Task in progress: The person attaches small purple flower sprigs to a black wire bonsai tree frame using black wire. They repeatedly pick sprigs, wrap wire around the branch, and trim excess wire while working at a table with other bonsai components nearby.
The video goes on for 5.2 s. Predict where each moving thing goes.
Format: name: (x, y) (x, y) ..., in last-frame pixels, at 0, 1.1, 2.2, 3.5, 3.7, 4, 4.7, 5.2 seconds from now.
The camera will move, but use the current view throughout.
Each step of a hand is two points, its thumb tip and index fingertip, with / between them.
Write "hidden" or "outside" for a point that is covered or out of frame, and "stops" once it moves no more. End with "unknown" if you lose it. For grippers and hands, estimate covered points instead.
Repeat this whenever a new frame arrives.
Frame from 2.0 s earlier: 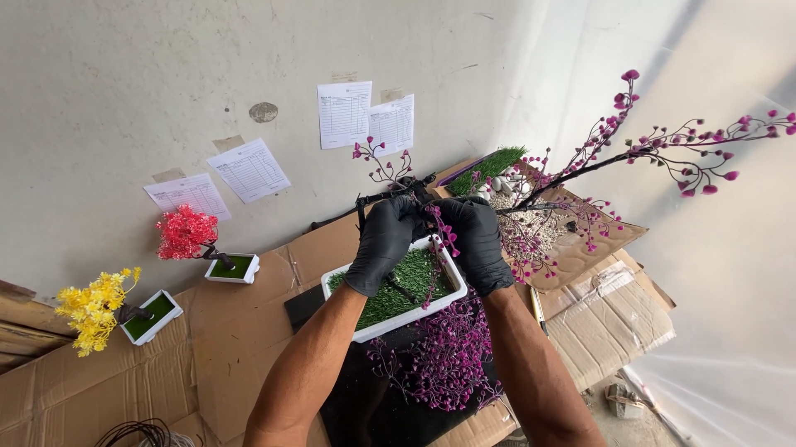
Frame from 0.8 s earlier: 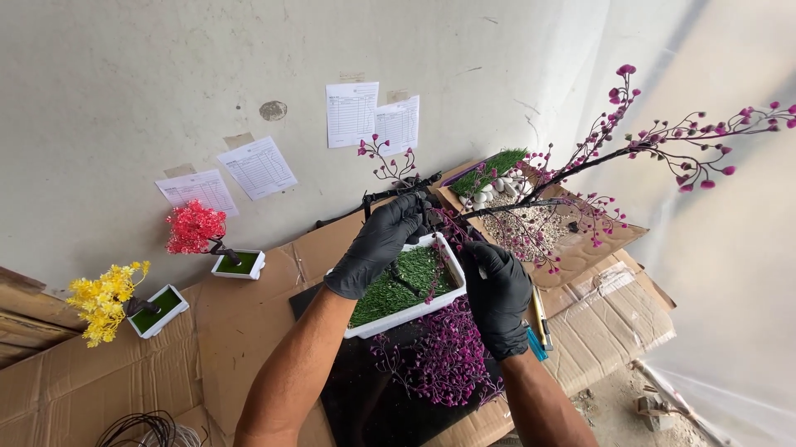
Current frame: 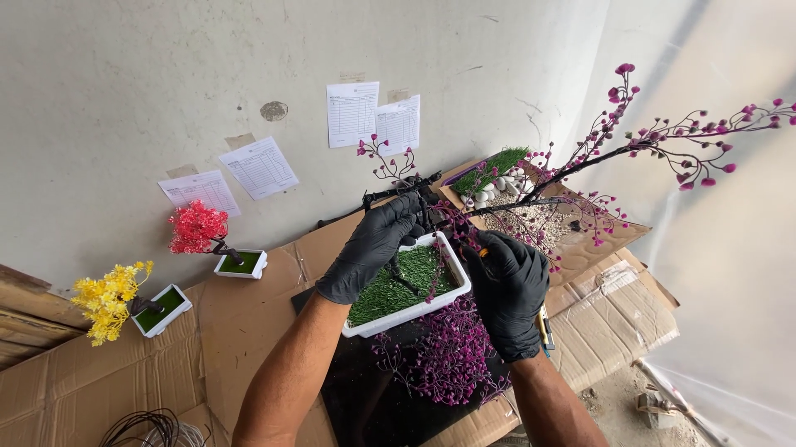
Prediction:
blue lighter: (488, 258) (530, 356) (535, 343) stops
left hand: (423, 215)/(427, 202) (353, 276)/(366, 257) (425, 415)/(430, 403) (315, 332)/(317, 321) (320, 302)/(321, 292) (340, 281)/(333, 279) (341, 284)/(333, 283) (338, 299)/(334, 302)
right hand: (470, 247)/(481, 235) (503, 329)/(518, 330) (469, 401)/(477, 381) (482, 388)/(489, 366) (486, 333)/(492, 314) (473, 286)/(471, 279) (465, 279)/(463, 270) (457, 263)/(455, 262)

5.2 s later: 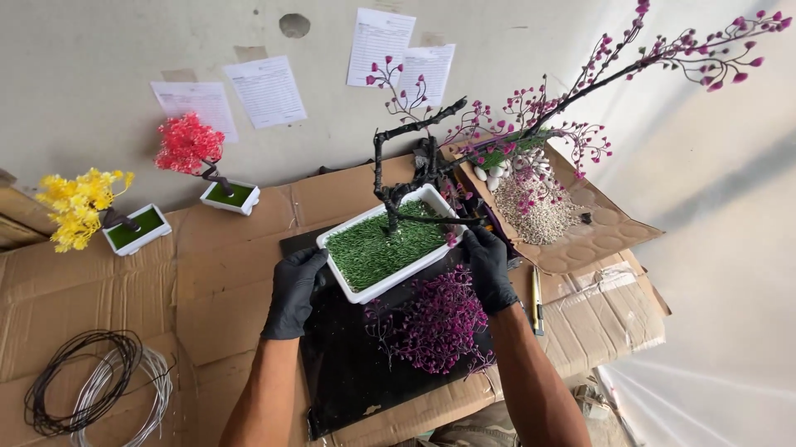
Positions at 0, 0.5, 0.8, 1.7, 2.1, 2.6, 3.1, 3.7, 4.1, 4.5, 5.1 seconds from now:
left hand: (330, 246)/(325, 249) (319, 267)/(316, 264) (333, 326)/(329, 311) (311, 319)/(312, 308) (295, 305)/(296, 294) (298, 303)/(299, 292) (324, 303)/(318, 284) (351, 286)/(333, 267) (341, 264)/(329, 246) (325, 271)/(315, 256) (369, 341)/(364, 329)
right hand: (461, 231)/(458, 230) (467, 235)/(475, 228) (448, 319)/(449, 300) (440, 375)/(440, 354) (447, 374)/(450, 359) (455, 379)/(455, 367) (461, 346)/(464, 335) (461, 227)/(462, 228) (460, 233)/(463, 234) (470, 247)/(475, 243) (432, 375)/(433, 366)

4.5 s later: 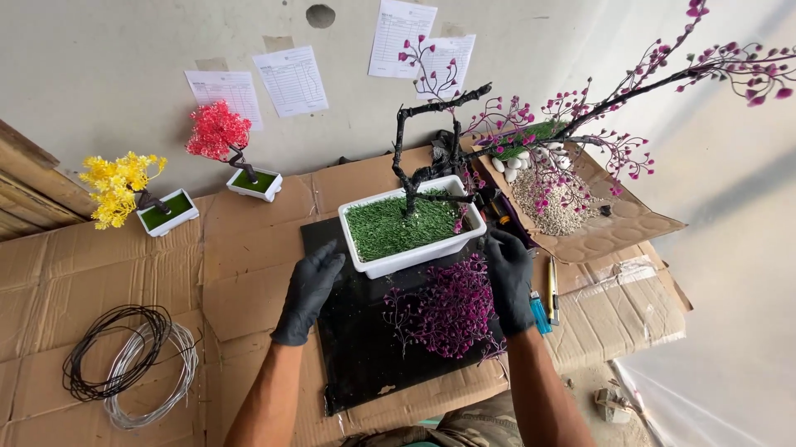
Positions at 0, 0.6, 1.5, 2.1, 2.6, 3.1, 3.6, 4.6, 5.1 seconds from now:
purple flower sprig: (399, 308) (399, 308) (395, 305) (413, 294) (399, 295) (422, 306) (389, 293) (505, 356) (503, 334)
left hand: (345, 253)/(335, 240) (387, 322)/(382, 311) (383, 318)/(378, 309) (439, 329)/(446, 331) (428, 330)/(431, 326) (433, 341)/(429, 364) (414, 332)/(418, 340) (461, 362)/(463, 361) (466, 351)/(460, 346)
right hand: (487, 233)/(492, 230) (447, 357)/(448, 348) (419, 345)/(419, 349) (445, 333)/(435, 346) (438, 340)/(443, 336) (443, 348)/(437, 351) (457, 367)/(459, 369) (464, 372)/(464, 357) (467, 353)/(469, 346)

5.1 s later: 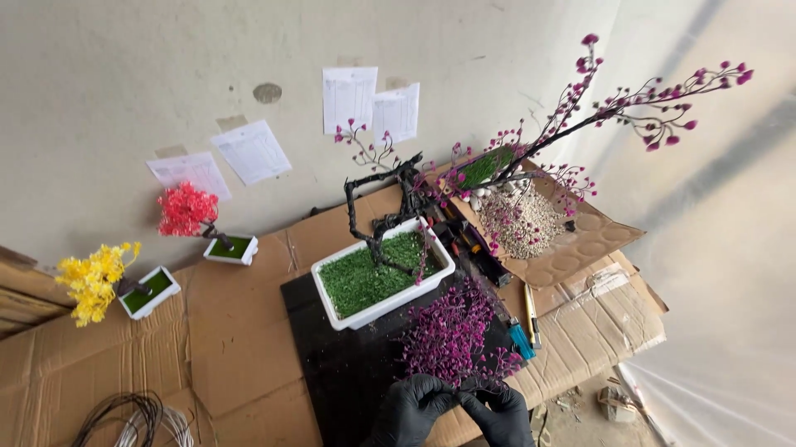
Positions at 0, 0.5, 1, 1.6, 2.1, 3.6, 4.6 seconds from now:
purple flower sprig: (491, 370) (480, 360) (471, 365) (434, 309) (438, 312) (354, 362) (354, 362)
purple flower sprig: hidden hidden hidden hidden hidden (399, 343) (304, 332)
left hand: (454, 397)/(448, 393) (441, 377)/(441, 375) (417, 391)/(420, 380) (384, 349)/(395, 332) (375, 347)/(377, 340) (439, 356)/(434, 351) (319, 357)/(317, 354)
right hand: (459, 394)/(461, 386) (448, 371)/(448, 365) (414, 380)/(410, 389) (401, 334)/(395, 320) (411, 348)/(411, 321) (443, 351)/(445, 352) (462, 350)/(466, 338)

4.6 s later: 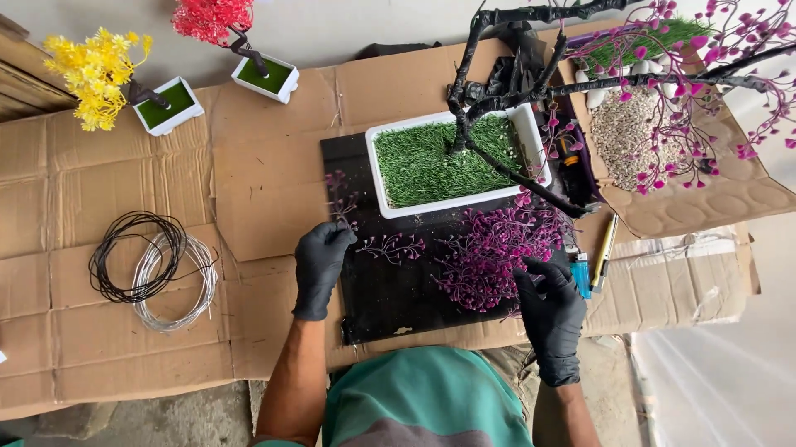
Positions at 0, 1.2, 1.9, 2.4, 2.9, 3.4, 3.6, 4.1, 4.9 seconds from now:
purple flower sprig: hidden hidden hidden (507, 218) (541, 228) (519, 272) (518, 266) (522, 269) (504, 247)
left hand: (351, 230)/(349, 227) (450, 268)/(452, 260) (443, 275)/(441, 276) (446, 278)/(451, 272) (436, 269)/(439, 255) (477, 277)/(482, 276) (478, 278)/(482, 276) (473, 281)/(469, 272) (474, 274)/(479, 274)
right hand: (515, 272)/(525, 262) (515, 270)/(510, 260) (507, 218)/(507, 216) (474, 238)/(473, 232) (549, 246)/(563, 237) (484, 262)/(486, 255) (484, 259)/(486, 251) (484, 255)/(492, 248) (479, 285)/(487, 276)

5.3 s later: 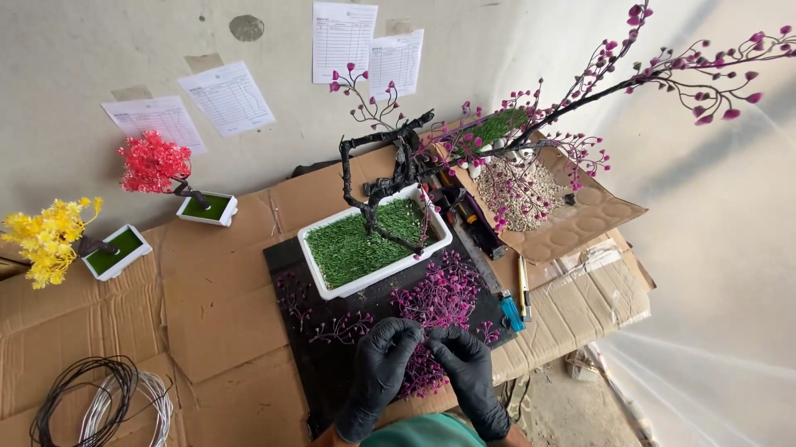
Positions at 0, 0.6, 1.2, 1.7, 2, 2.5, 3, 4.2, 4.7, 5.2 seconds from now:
purple flower sprig: (438, 304) (442, 317) (484, 321) (497, 217) (508, 108) (478, 91) (468, 92) (473, 67) stops
left hand: (415, 332)/(420, 331) (412, 328)/(421, 327) (428, 368)/(433, 353) (435, 261)/(428, 262) (439, 144)/(439, 121) (420, 131)/(422, 96) (425, 123)/(420, 110) stops
right hand: (430, 345)/(431, 335) (441, 355)/(442, 351) (475, 366)/(454, 361) (449, 252)/(452, 244) (454, 122)/(462, 116) (451, 97)/(458, 94) (440, 98)/(445, 95) stops

